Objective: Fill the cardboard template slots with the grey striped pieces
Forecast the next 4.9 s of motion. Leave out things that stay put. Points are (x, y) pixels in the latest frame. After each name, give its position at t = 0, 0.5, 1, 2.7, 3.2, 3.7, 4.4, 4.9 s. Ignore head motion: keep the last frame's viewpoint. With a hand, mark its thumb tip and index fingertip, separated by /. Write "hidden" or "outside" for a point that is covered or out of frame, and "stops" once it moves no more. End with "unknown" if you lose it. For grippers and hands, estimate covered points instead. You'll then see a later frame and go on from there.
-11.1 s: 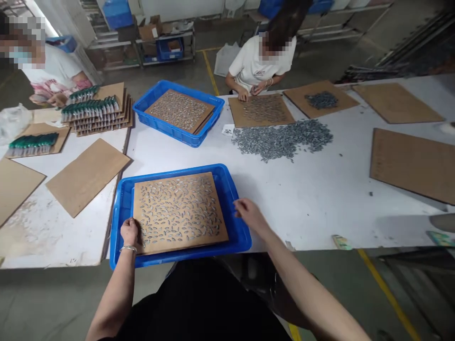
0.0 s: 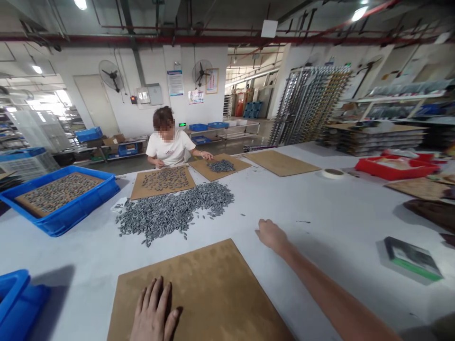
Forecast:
bunch of grey striped pieces: hidden (218, 200) (192, 227) (184, 308) (193, 306) (190, 330) (186, 332) (187, 339)
right hand: (255, 229)/(256, 228) (208, 197)/(218, 192) (177, 228)/(181, 215) outside/(169, 325) unknown

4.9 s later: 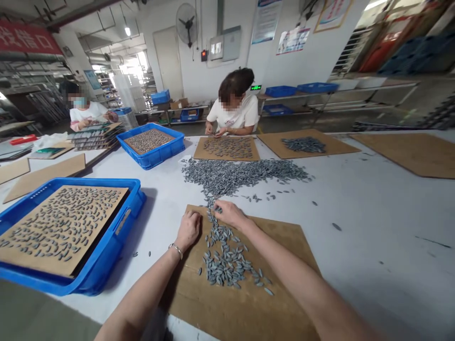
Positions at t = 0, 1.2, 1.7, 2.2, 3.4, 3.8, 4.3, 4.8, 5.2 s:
bunch of grey striped pieces: (226, 256) (224, 250) (225, 252) (225, 244) (222, 255) (228, 258) (229, 258) (231, 256) (227, 255)
left hand: (199, 218)/(202, 219) (217, 199)/(218, 200) (224, 243)/(228, 231) (220, 269)/(224, 256) (215, 243)/(222, 237) (199, 232)/(205, 227) (207, 216)/(212, 212) (219, 227)/(224, 221) (203, 217)/(204, 210)
right hand: (217, 214)/(213, 211) (218, 206)/(215, 198) (232, 243)/(222, 230) (234, 267)/(224, 250) (228, 250)/(218, 238) (264, 246)/(252, 234) (258, 234)/(248, 224) (244, 238)/(235, 226) (234, 226)/(227, 216)

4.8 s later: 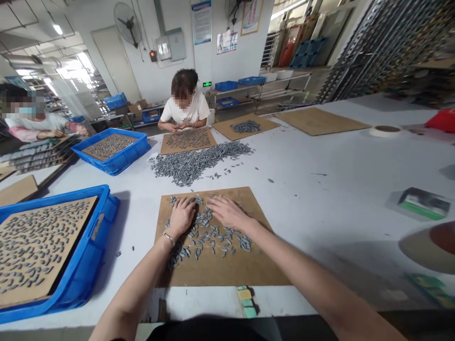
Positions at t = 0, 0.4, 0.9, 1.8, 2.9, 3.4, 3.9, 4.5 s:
left hand: (192, 210)/(196, 205) (178, 206)/(178, 200) (172, 212)/(174, 206) (179, 273)/(187, 263) (183, 233)/(189, 227) (187, 220)/(190, 216) (191, 226)/(196, 222) (180, 209)/(183, 205)
right hand: (213, 212)/(205, 206) (204, 206)/(198, 200) (227, 207)/(223, 198) (221, 262)/(209, 251) (211, 223)/(205, 217) (247, 212)/(239, 208) (219, 220)/(211, 217) (206, 206)/(200, 205)

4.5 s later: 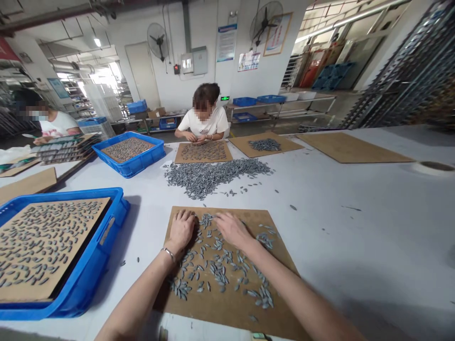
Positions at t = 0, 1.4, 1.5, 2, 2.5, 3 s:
bunch of grey striped pieces: (219, 260) (223, 248) (224, 248) (218, 251) stops
left hand: (191, 222)/(194, 217) (202, 296)/(212, 289) (189, 282)/(196, 276) (176, 243)/(183, 241) (179, 224)/(186, 222) (171, 263)/(174, 261)
right hand: (219, 223)/(212, 221) (274, 299)/(255, 287) (259, 297)/(241, 286) (257, 260)/(245, 253) (266, 254)/(254, 248) (273, 282)/(260, 276)

